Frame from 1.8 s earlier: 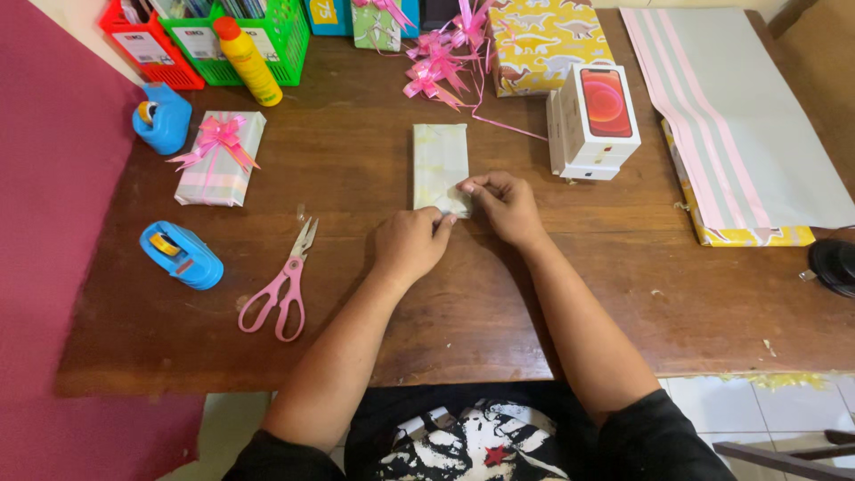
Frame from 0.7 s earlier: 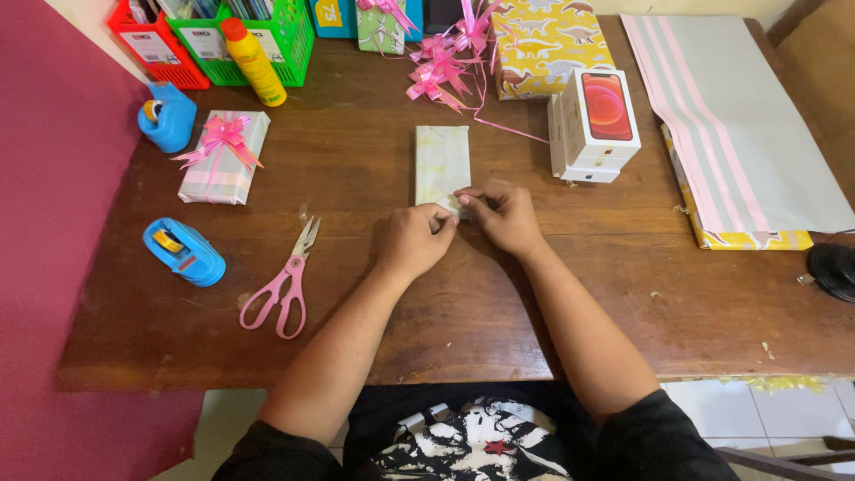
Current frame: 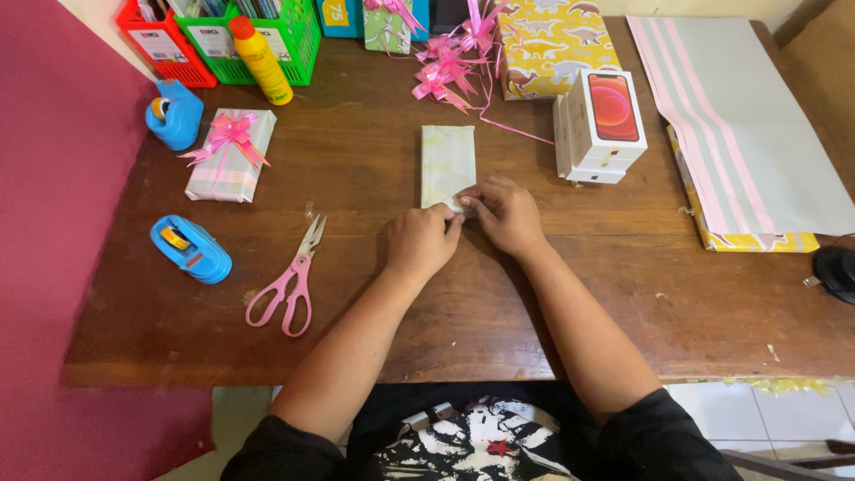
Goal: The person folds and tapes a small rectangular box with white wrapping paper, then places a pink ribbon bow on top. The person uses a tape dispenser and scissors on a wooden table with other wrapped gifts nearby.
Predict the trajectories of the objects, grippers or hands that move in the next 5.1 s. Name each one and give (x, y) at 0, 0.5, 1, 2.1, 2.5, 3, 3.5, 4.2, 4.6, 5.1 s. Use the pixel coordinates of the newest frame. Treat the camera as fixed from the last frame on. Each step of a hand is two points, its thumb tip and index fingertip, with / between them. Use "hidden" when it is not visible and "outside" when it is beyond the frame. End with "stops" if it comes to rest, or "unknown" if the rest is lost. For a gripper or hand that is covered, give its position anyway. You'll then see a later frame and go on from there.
left hand: (462, 219)/(451, 221) (463, 218)/(450, 225) (463, 221)/(436, 228) (458, 206)/(452, 196) (452, 203)/(438, 176) (456, 194)/(422, 155) (449, 194)/(421, 155) (440, 187)/(420, 157) stops
right hand: (466, 201)/(464, 196) (469, 199)/(466, 194) (469, 197)/(465, 190) (467, 195)/(465, 186) (464, 199)/(481, 150) (467, 189)/(463, 161) (467, 188)/(470, 169) (487, 187)/(473, 176) (472, 190)/(472, 178) (473, 185)/(472, 176)

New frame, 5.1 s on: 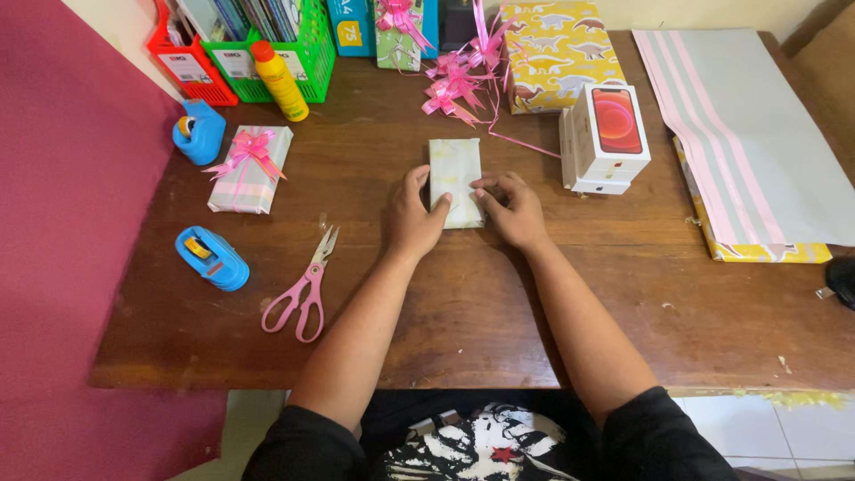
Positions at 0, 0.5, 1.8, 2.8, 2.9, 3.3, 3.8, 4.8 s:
small box wrapped in white paper: (456, 182) (455, 182) (458, 182) (457, 182) (457, 183) (457, 181) (458, 182) (437, 180)
left hand: (449, 198)/(427, 169) (454, 199)/(427, 170) (459, 201)/(428, 170) (443, 192)/(428, 170) (448, 197)/(427, 172) (448, 197)/(429, 170) (451, 200)/(428, 172) (195, 258)/(188, 252)
right hand: (479, 195)/(477, 186) (468, 208)/(477, 189) (479, 198)/(475, 190) (477, 195)/(472, 189) (467, 217)/(476, 193) (468, 211)/(470, 189) (482, 197)/(474, 187) (321, 277)/(304, 260)

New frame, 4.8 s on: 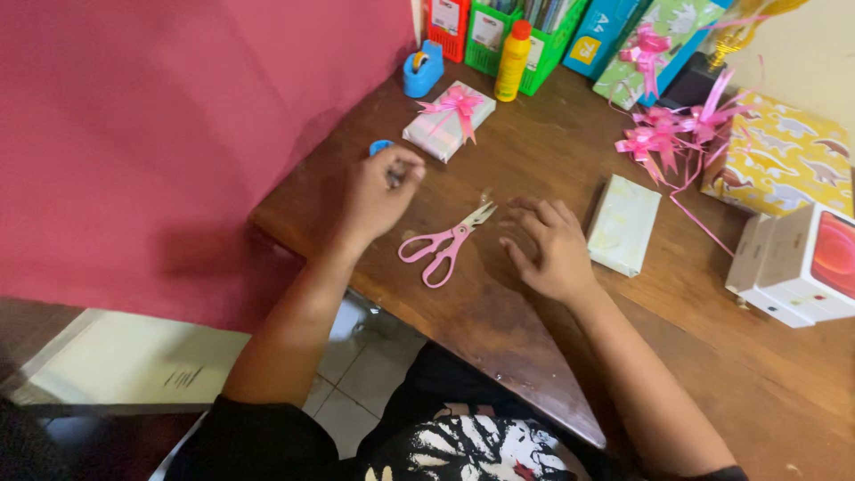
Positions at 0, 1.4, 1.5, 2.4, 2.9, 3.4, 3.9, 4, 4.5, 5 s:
piece of clear tape: hidden hidden hidden hidden hidden (385, 204) (439, 205) (475, 205) (658, 245) (642, 250)
left hand: (421, 172)/(416, 164) (380, 198)/(377, 205) (380, 201)/(377, 207) (384, 201)/(378, 206) (387, 203)/(380, 206) (393, 210)/(383, 214) (437, 208)/(429, 207) (464, 211)/(457, 208) (658, 241)/(642, 243) (647, 245)/(630, 243)
right hand: (508, 243)/(506, 222) (382, 179)/(365, 161) (376, 183)/(371, 164) (379, 191)/(371, 169) (384, 194)/(376, 170) (388, 206)/(375, 172) (468, 204)/(448, 163) (494, 189)/(483, 174) (676, 242)/(647, 249) (650, 253)/(640, 253)

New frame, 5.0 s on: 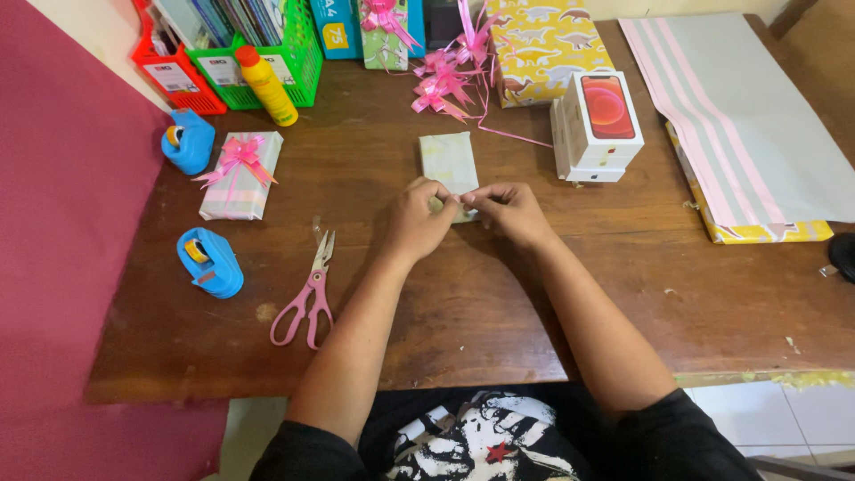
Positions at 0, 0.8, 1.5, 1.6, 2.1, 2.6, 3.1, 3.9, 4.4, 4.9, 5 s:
left hand: (457, 197)/(446, 202) (459, 200)/(456, 200) (452, 203)/(445, 203) (453, 201)/(446, 203) (452, 202)/(439, 206) (441, 187)/(444, 170) (457, 198)/(452, 195) (450, 197)/(434, 199) (447, 197)/(414, 173) (447, 192)/(418, 168) (450, 197)/(422, 169)
right hand: (471, 198)/(465, 201) (478, 187)/(473, 190) (470, 193)/(469, 198) (468, 194)/(468, 199) (468, 194)/(470, 203) (481, 184)/(477, 190) (476, 194)/(472, 195) (468, 192)/(474, 192) (467, 195)/(497, 157) (476, 188)/(481, 178) (471, 193)/(477, 175)

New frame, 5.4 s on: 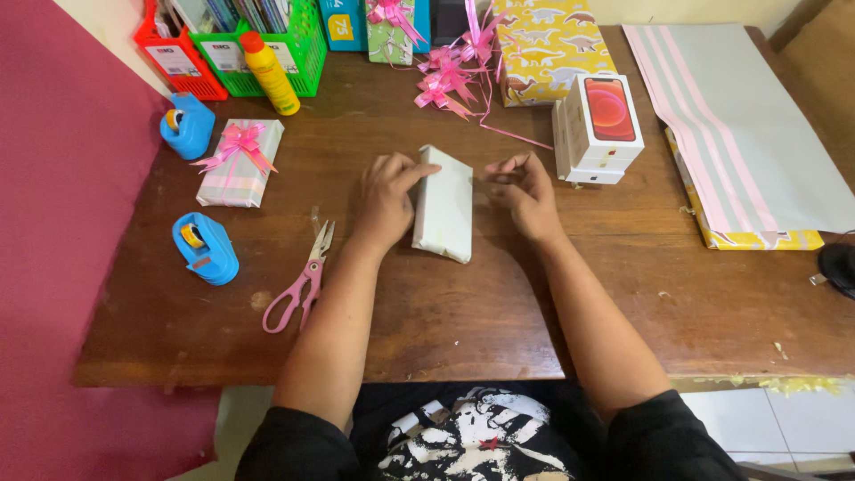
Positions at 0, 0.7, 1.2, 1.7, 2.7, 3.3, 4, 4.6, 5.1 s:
pink ribbon bow: (444, 81) (444, 81) (444, 81) (444, 81) (444, 81) (444, 81) (418, 70) (458, 164) (432, 178)
left hand: (407, 189)/(431, 170) (451, 213)/(431, 161) (461, 214)/(438, 164) (448, 193)/(428, 158) (445, 129)/(431, 110) (432, 114)/(428, 108) (409, 79)/(411, 85) (453, 180)/(453, 171) (417, 180)/(420, 168)
right hand: (500, 189)/(508, 170) (462, 216)/(452, 180) (466, 212)/(460, 185) (465, 208)/(459, 187) (481, 120)/(470, 102) (468, 104)/(473, 103) (437, 153)/(434, 153) (492, 169)/(478, 144) (475, 222)/(465, 215)

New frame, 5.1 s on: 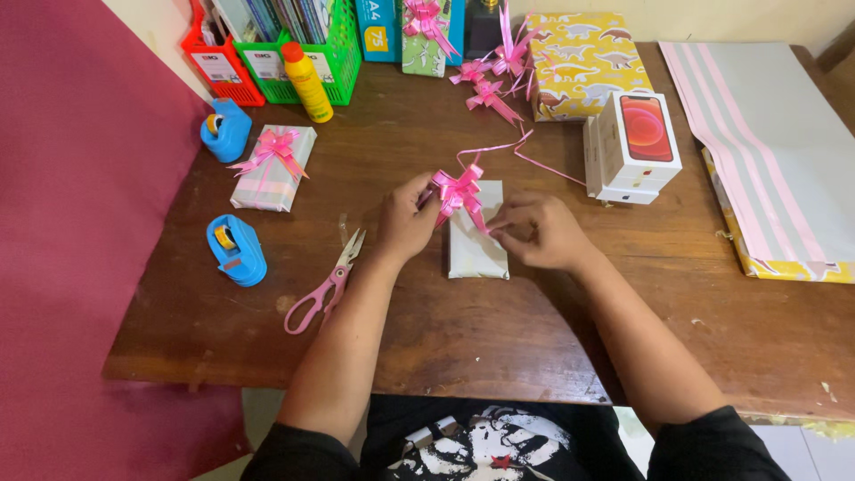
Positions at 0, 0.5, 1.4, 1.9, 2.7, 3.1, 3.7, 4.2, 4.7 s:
pink ribbon bow: (458, 191) (367, 151) (468, 230) (471, 204) (471, 212) (473, 211) (476, 210) stops
left hand: (443, 192)/(447, 181) (364, 163)/(364, 151) (450, 224)/(463, 223) (438, 205)/(434, 208) (442, 206)/(436, 210) (447, 210)/(434, 211) (445, 210)/(435, 212) (444, 216)/(440, 216) (446, 214)/(446, 216)
right hand: (500, 236)/(491, 229) (521, 191)/(524, 190) (500, 225)/(477, 197) (524, 193)/(538, 207) (550, 209)/(571, 212) (535, 193)/(534, 184) (513, 216)/(511, 211) stops

